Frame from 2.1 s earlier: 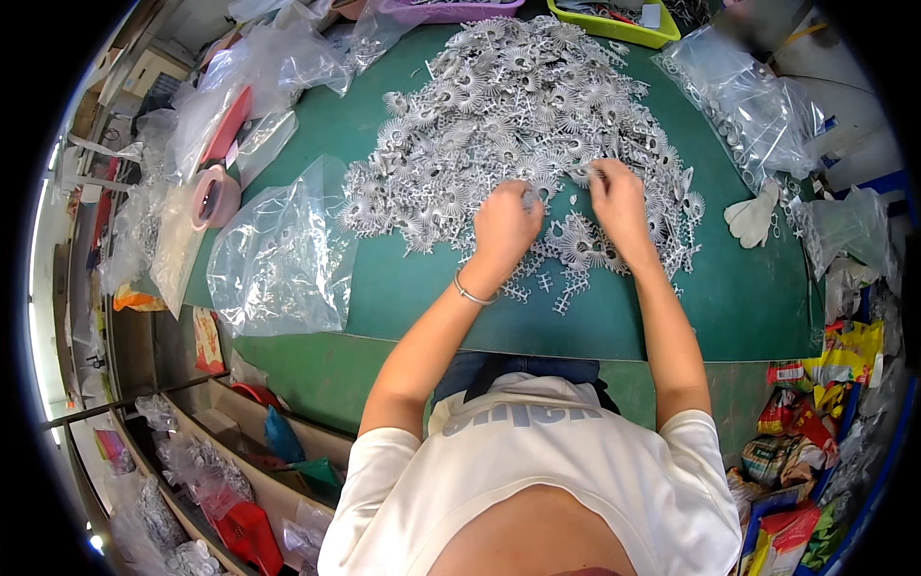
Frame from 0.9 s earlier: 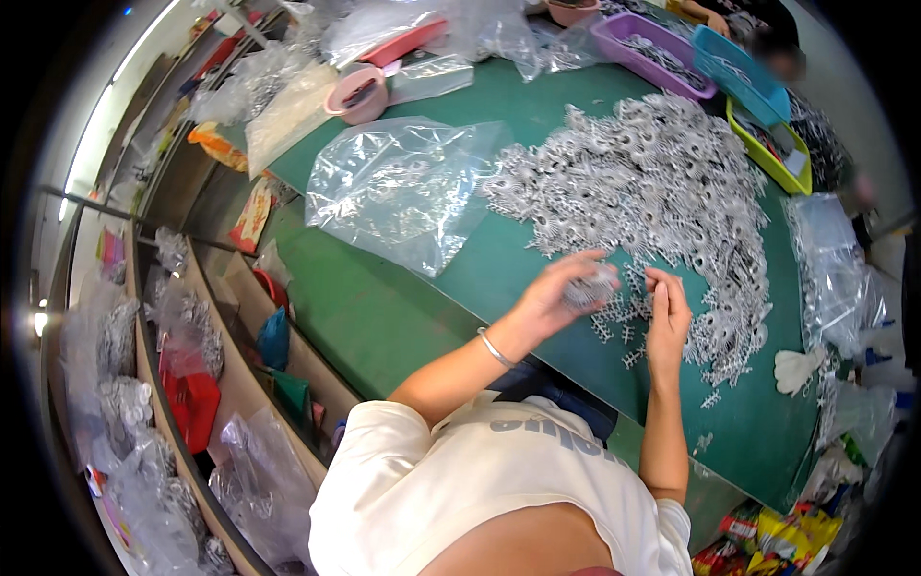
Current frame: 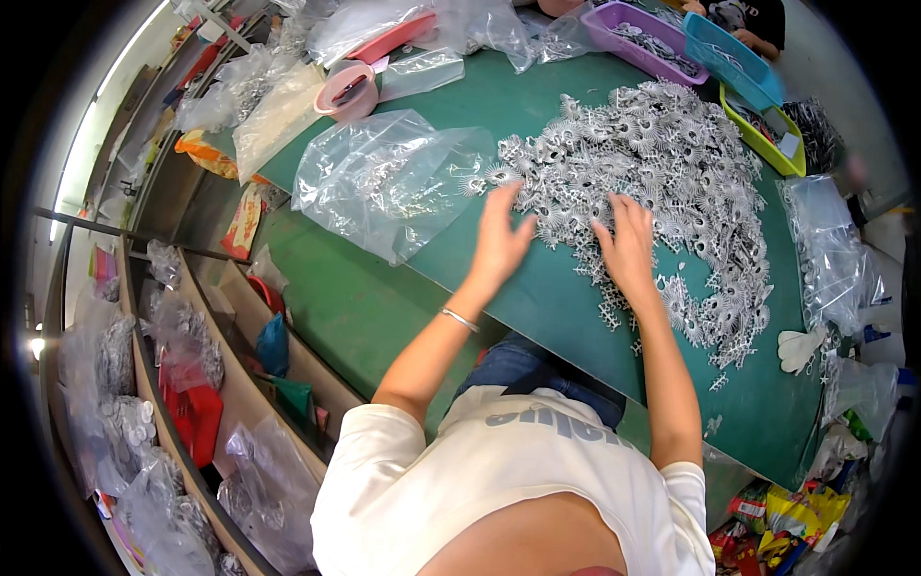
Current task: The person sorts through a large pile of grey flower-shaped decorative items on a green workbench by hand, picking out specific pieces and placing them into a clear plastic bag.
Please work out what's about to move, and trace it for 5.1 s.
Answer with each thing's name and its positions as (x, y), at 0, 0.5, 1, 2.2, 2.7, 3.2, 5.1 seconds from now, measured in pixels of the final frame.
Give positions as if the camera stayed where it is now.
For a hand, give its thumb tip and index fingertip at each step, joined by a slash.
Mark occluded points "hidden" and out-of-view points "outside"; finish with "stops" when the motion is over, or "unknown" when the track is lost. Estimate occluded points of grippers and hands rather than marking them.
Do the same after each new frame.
bunch of grey flower-shaped ornaments: hidden (528, 230) (516, 248) (584, 271) (596, 274) (582, 290) (540, 230)
left hand: (525, 212)/(510, 180) (534, 222)/(535, 218) (531, 233)/(535, 225) (595, 287)/(603, 274) (618, 287)/(612, 286) (607, 299)/(607, 296) (546, 234)/(541, 218)
right hand: (599, 227)/(613, 203) (610, 233)/(619, 222) (630, 247)/(631, 234) (627, 264)/(624, 254) (645, 266)/(643, 256) (631, 284)/(622, 276) (625, 240)/(638, 222)

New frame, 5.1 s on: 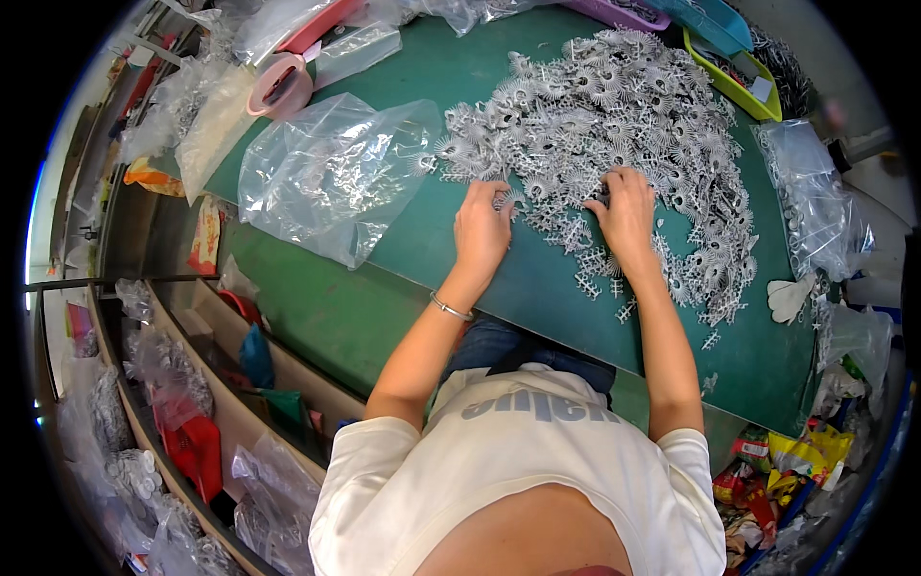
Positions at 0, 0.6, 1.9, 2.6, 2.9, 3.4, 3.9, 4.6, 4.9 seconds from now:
bunch of grey flower-shaped ornaments: (502, 200) (513, 230) (554, 294) (557, 312) (566, 313) (558, 302) (549, 310) (543, 274) (534, 279)
left hand: (510, 203)/(502, 188) (524, 212)/(533, 212) (569, 261)/(573, 275) (583, 274)/(586, 289) (589, 283)/(591, 281) (592, 300)/(592, 297) (585, 293)/(583, 297) (553, 261)/(565, 265) (540, 246)/(559, 255)
right hand: (597, 200)/(610, 180) (631, 211)/(640, 202) (605, 259)/(604, 274) (619, 277)/(619, 285) (623, 274)/(616, 289) (636, 276)/(630, 304) (611, 294)/(616, 306) (647, 251)/(651, 268) (647, 224)/(657, 220)

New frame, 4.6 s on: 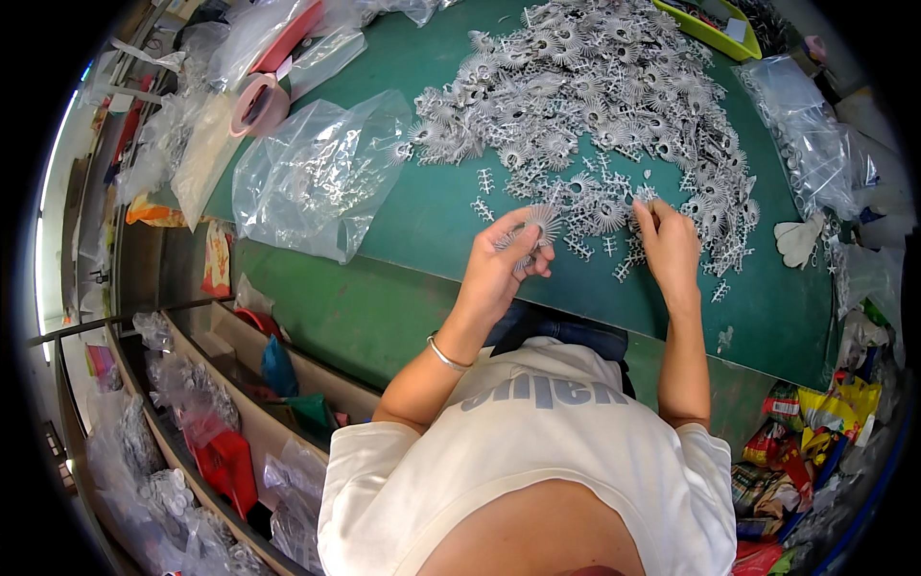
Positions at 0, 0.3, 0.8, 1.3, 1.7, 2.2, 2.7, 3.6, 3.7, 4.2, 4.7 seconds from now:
bunch of grey flower-shaped ornaments: (527, 240) (519, 247) hidden hidden hidden (519, 143) (528, 191) (527, 214) (525, 216) (522, 224) (513, 217)
small stack of grey flower-shaped ornaments: hidden hidden hidden (616, 128) (630, 135) (599, 96) (598, 97) (610, 224) (611, 224) (601, 230) (612, 247)
left hand: (534, 226)/(549, 228) (520, 213)/(542, 220) (527, 138)/(515, 111) (535, 121)/(535, 102) (554, 97)/(551, 92) (516, 114)/(528, 121) (528, 153)/(540, 163) (552, 193)/(556, 190) (547, 194)/(553, 190) (545, 205)/(549, 196) (546, 208)/(542, 192)
right hand: (637, 205)/(645, 222) (633, 177)/(644, 172) (625, 132)/(629, 128) (605, 124)/(615, 117) (620, 131)/(614, 122) (595, 87)/(599, 84) (594, 92)/(595, 78) (611, 186)/(588, 185) (616, 192)/(594, 185) (610, 222)/(605, 185) (614, 238)/(612, 187)

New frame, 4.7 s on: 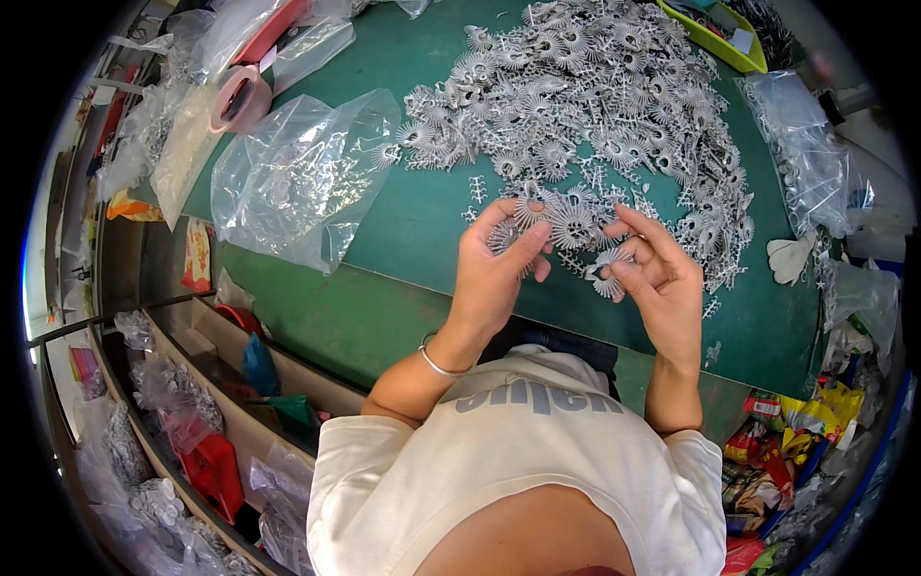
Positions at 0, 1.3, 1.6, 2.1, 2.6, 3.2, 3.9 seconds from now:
bunch of grey flower-shaped ornaments: (509, 236) (517, 260) (513, 260) (536, 284) (525, 265) (513, 260) (504, 274)
small stack of grey flower-shaped ornaments: (612, 272) (600, 263) (619, 259) (632, 268) (629, 276) (599, 277) (599, 286)
left hand: (546, 229)/(541, 210) (561, 256)/(554, 237) (547, 246)/(557, 234) (541, 232)/(588, 235) (568, 268)/(580, 251) (560, 263)/(564, 241) (555, 269)/(553, 242)
right hand: (615, 264)/(616, 209) (608, 251)/(596, 239) (620, 252)/(615, 234) (604, 263)/(609, 238) (609, 270)/(611, 260) (601, 280)/(599, 232) (624, 263)/(598, 242)

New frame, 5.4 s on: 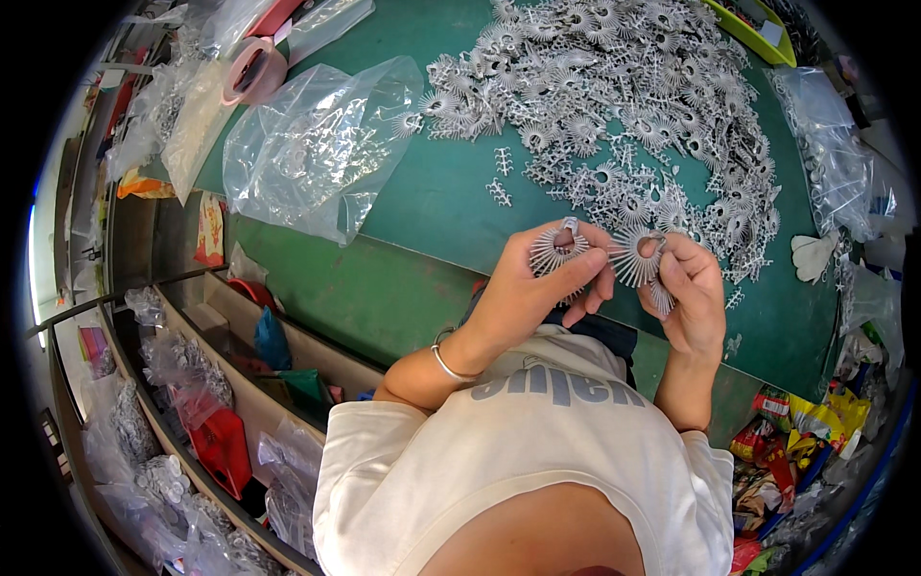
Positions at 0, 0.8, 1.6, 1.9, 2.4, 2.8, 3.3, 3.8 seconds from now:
bunch of grey flower-shaped ornaments: (558, 253) (560, 257) (541, 243) (537, 241) (566, 257) (576, 268) (568, 254) (563, 250)
small stack of grey flower-shaped ornaments: (652, 276) (663, 287) (667, 249) (662, 252) (657, 256) (658, 253) (680, 243) (643, 268)
left hand: (598, 251)/(615, 246) (602, 262)/(605, 261) (579, 241)/(584, 244) (579, 240)/(582, 240) (548, 203)/(608, 233) (545, 198)/(618, 261) (565, 230)/(612, 205) (592, 259)/(602, 186)
right hand: (668, 258)/(642, 249) (653, 265)/(643, 256) (650, 266)/(678, 199) (658, 260)/(672, 199) (651, 255)/(641, 219) (622, 248)/(615, 221) (684, 229)/(676, 218) (605, 259)/(614, 242)

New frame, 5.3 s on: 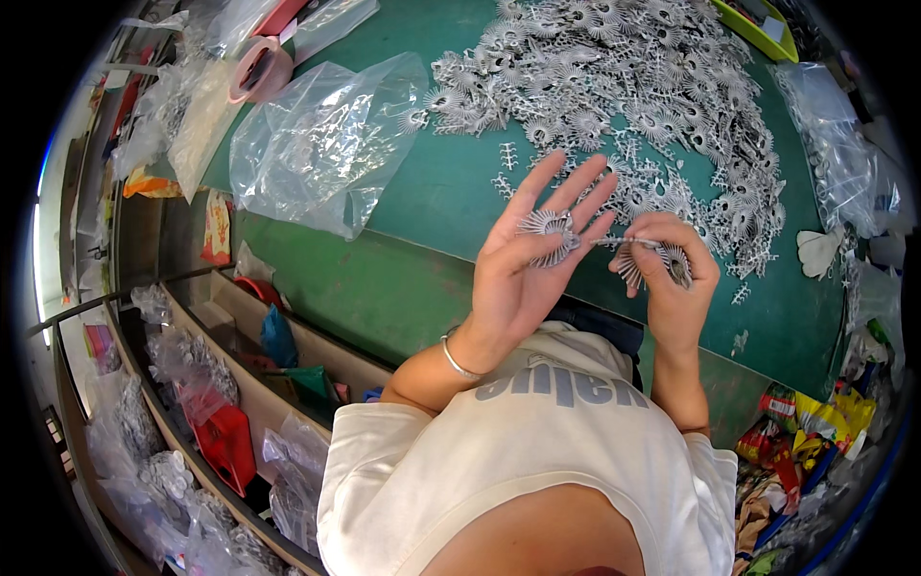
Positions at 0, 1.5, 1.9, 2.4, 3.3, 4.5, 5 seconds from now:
bunch of grey flower-shaped ornaments: (547, 236) (545, 259) (551, 265) (554, 272) (538, 239) (560, 216) (562, 210)
small stack of grey flower-shaped ornaments: (656, 264) (661, 272) (656, 260) (651, 266) (629, 245) (645, 247) (634, 251)
left hand: (554, 214)/(564, 156) (571, 225)/(589, 250) (589, 247)/(598, 273) (578, 235)/(597, 276) (527, 221)/(551, 181) (543, 224)/(545, 169) (545, 226)/(552, 182)
right hand: (637, 244)/(637, 232) (633, 256)/(636, 240) (629, 252)/(622, 224) (637, 243)/(616, 240) (630, 227)/(620, 217) (658, 225)/(640, 206) (649, 232)/(623, 201)

